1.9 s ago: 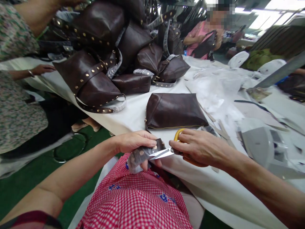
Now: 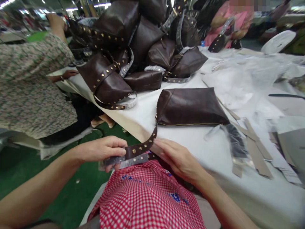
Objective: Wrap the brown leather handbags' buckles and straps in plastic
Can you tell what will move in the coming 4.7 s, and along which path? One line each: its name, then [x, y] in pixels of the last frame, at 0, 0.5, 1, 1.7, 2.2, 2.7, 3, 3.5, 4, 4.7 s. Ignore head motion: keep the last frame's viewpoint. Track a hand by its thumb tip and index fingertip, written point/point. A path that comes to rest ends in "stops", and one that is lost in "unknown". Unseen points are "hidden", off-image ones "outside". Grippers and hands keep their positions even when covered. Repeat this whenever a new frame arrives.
brown leather handbag with studded strap: [189, 107] [177, 109] [171, 102] [179, 103] [181, 101] [182, 100] [181, 102] [181, 104] [181, 106] [180, 107]
clear plastic strap sleeve: [114, 163] [101, 169] [74, 161] [97, 144] [99, 135] [125, 136] [125, 138] [141, 146] [145, 153] [144, 153]
left hand: [127, 156]/[123, 162] [107, 156]/[107, 139] [107, 131]/[112, 136] [127, 126]/[125, 132] [127, 112]/[126, 117] [125, 128]/[129, 130] [128, 135]/[131, 136] [143, 151]/[145, 149] [145, 155]/[152, 148] [145, 159]/[148, 158]
right hand: [165, 156]/[155, 146] [124, 140]/[126, 139] [115, 130]/[120, 134] [131, 124]/[134, 125] [140, 111]/[141, 113] [143, 113]/[141, 117] [146, 121]/[140, 123] [146, 144]/[144, 146] [149, 150]/[148, 152] [150, 150]/[150, 150]

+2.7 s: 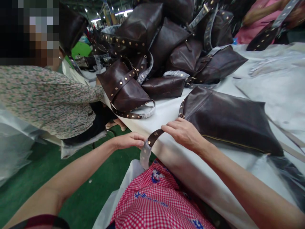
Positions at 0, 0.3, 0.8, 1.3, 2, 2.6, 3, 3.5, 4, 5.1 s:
brown leather handbag with studded strap: [228, 120] [226, 123] [223, 124] [222, 125] [221, 128] [223, 127] [227, 125] [228, 127] [231, 125] [234, 120]
clear plastic strap sleeve: [145, 155] [144, 157] [163, 169] [167, 177] [167, 179] [153, 174] [159, 171] [166, 167] [168, 165] [162, 143]
left hand: [146, 146]/[149, 147] [149, 155]/[151, 154] [165, 176]/[168, 173] [167, 179]/[175, 171] [167, 186]/[171, 186] [159, 165]/[157, 170] [166, 163]/[161, 168] [176, 157]/[171, 160] [180, 153]/[171, 156] [158, 148]/[163, 150]
right hand: [167, 128]/[163, 132] [170, 138]/[162, 138] [171, 168]/[168, 172] [172, 175]/[171, 177] [176, 178]/[176, 178] [172, 149]/[173, 154] [173, 151]/[174, 155] [174, 156]/[180, 164] [177, 159]/[177, 163] [183, 137]/[181, 132]

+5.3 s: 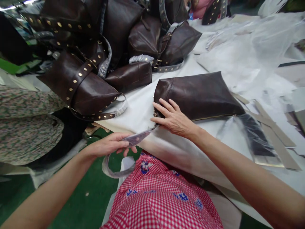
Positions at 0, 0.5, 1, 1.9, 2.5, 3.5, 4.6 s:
brown leather handbag with studded strap: [196, 96] [204, 93] [209, 91] [206, 94] [199, 96] [200, 94] [203, 93]
clear plastic strap sleeve: [132, 140] [143, 130] [151, 123] [152, 120] [152, 124] [144, 137] [151, 124]
left hand: [132, 143]/[137, 147] [140, 132]/[137, 137] [151, 125]/[146, 134] [152, 121]/[151, 127] [151, 127]/[152, 130] [155, 121]/[154, 121] [142, 131]/[144, 129]
right hand: [161, 125]/[153, 120] [155, 122]/[156, 122] [159, 117]/[155, 114] [166, 114]/[165, 116] [158, 121]/[158, 125] [162, 118]/[158, 122] [158, 114]/[156, 115]

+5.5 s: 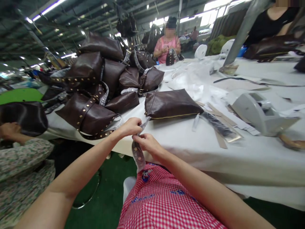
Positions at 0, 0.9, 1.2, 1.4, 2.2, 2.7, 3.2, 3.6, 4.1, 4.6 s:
brown leather handbag with studded strap: [171, 104] [167, 100] [169, 99] [170, 99] [180, 97] [169, 95] [162, 95] stops
clear plastic strap sleeve: [138, 153] [167, 136] [173, 138] [176, 141] [162, 137] [146, 135] [147, 133] [151, 141] [152, 142] [153, 144]
left hand: [138, 130]/[141, 130] [133, 118]/[134, 118] [135, 117]/[135, 118] [134, 116]/[134, 118] [212, 156]/[206, 156] [193, 139]/[186, 145] [180, 116]/[186, 124] [177, 109]/[178, 116] [184, 117]/[182, 119] [182, 119]/[183, 121]
right hand: [131, 137]/[133, 142] [214, 157]/[210, 162] [232, 162]/[224, 166] [250, 176]/[240, 178] [229, 166]/[225, 169] [218, 120]/[207, 120] [191, 110]/[186, 112] [193, 107]/[184, 101] [181, 106]/[178, 112] [177, 105]/[170, 111]

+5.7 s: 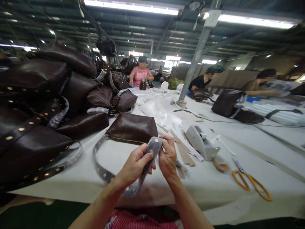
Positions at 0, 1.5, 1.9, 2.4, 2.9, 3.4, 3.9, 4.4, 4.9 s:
clear plastic strap sleeve: [122, 188] [119, 200] [116, 205] [118, 193] [119, 181] [115, 182] [114, 171] [108, 171] [103, 164]
left hand: [156, 153]/[153, 156] [150, 144]/[146, 150] [150, 151]/[149, 156] [151, 153]/[150, 151] [153, 148]/[150, 146] [154, 158]/[152, 159] [159, 166]/[157, 164] [156, 164]/[154, 169] [151, 165]/[150, 162]
right hand: [159, 143]/[155, 144] [161, 157]/[156, 150] [155, 156]/[150, 156] [159, 151]/[154, 152] [157, 147]/[153, 149] [157, 153]/[155, 154] [158, 156]/[156, 151] [153, 156]/[148, 155] [154, 153]/[153, 147]

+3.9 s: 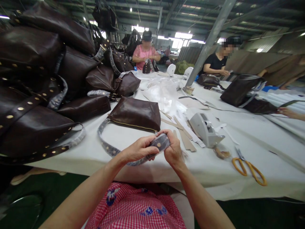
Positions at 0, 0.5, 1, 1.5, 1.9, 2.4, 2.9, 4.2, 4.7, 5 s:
brown leather handbag with studded strap: [136, 114] [135, 115] [133, 115] [130, 113] [128, 112] [124, 111] [122, 113] [131, 111] [135, 111] [135, 111]
clear plastic strap sleeve: [115, 153] [110, 152] [104, 146] [106, 144] [105, 140] [101, 133] [100, 136] [138, 123] stops
left hand: [161, 151]/[159, 149] [158, 149]/[156, 153] [154, 150]/[152, 147] [154, 140]/[154, 139] [147, 136]/[147, 137] [142, 132]/[143, 132] [140, 130]/[140, 132] [138, 129]/[137, 129] [140, 126]/[146, 128] [143, 126]/[143, 128]
right hand: [161, 141]/[158, 137] [155, 141]/[150, 140] [157, 138]/[156, 133] [155, 132]/[151, 129] [150, 131]/[151, 126] [144, 126]/[144, 121] [142, 127]/[138, 123] [142, 123]/[138, 118] [143, 116]/[146, 117] [144, 123]/[137, 119]

